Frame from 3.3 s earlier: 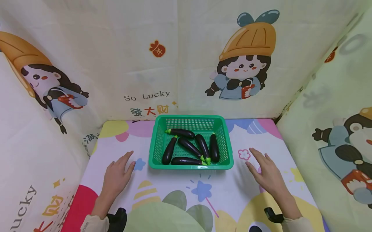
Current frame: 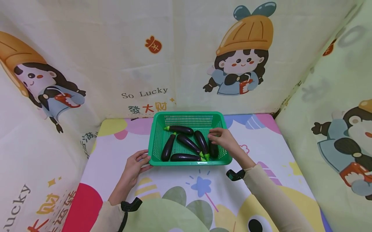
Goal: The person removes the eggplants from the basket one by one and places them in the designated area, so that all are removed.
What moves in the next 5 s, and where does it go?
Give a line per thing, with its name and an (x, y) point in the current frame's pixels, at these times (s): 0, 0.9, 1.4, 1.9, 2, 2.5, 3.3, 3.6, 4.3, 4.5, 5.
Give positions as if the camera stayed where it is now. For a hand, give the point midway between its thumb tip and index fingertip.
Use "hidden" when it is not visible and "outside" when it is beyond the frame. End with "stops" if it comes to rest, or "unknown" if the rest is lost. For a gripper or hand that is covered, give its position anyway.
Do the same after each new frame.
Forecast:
dark purple eggplant: (202, 143) (202, 143) (202, 143) (203, 144) (203, 143) (202, 144) (202, 143) (202, 142) (204, 139) (206, 137) (213, 132)
right hand: (209, 134) (204, 135) (202, 135) (201, 135) (201, 134) (202, 137) (200, 138) (200, 136) (204, 131) (205, 128) (213, 124)

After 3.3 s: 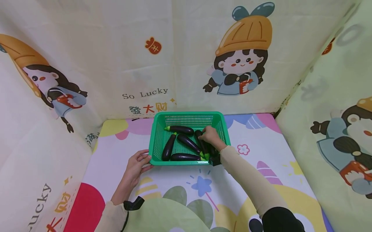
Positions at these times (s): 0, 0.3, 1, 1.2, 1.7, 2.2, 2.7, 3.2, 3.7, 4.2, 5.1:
dark purple eggplant: (202, 143) (202, 142) (204, 139) (206, 136) (213, 132) (224, 129) (233, 130) (240, 135) (241, 140) (242, 144) (240, 147)
right hand: (200, 138) (201, 136) (204, 130) (206, 128) (213, 124) (225, 121) (236, 122) (243, 127) (243, 132) (243, 136) (241, 139)

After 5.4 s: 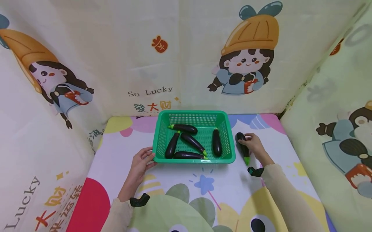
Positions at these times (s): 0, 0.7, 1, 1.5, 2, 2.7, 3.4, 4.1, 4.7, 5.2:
right hand: (244, 139) (244, 133) (239, 129) (227, 128) (213, 130) (200, 133) (197, 135) (196, 137) (196, 140) (196, 142)

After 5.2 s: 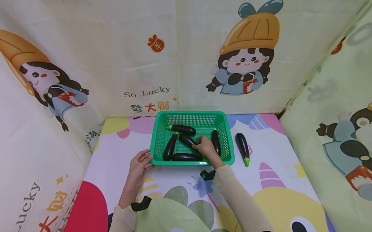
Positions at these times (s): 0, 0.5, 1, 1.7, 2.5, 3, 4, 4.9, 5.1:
dark purple eggplant: (191, 143) (191, 143) (191, 143) (193, 141) (198, 137) (201, 134) (214, 131) (228, 128) (233, 128)
right hand: (195, 143) (193, 145) (194, 145) (194, 142) (200, 137) (204, 135) (218, 132) (232, 129) (237, 129)

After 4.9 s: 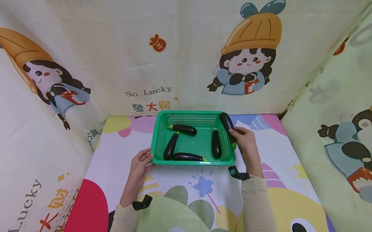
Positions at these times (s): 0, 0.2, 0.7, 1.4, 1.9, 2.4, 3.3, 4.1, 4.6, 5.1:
dark purple eggplant: (229, 128) (234, 128) (242, 132) (252, 137) (255, 142) (255, 144) (253, 146) stops
right hand: (233, 129) (238, 130) (247, 134) (256, 140) (258, 144) (258, 147) (257, 149) (256, 149) (257, 149) (258, 144)

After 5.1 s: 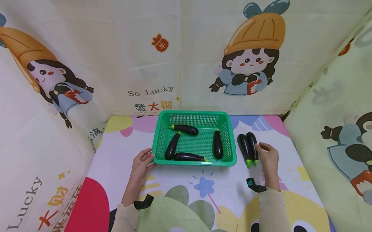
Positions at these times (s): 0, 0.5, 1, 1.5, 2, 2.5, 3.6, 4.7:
dark purple eggplant: (189, 157) (189, 157) (189, 157) (189, 157) (189, 157) (189, 157) (189, 157) (192, 149)
right hand: (260, 144) (252, 138) (238, 138) (218, 141) (199, 147) (193, 151) (191, 157) (194, 150)

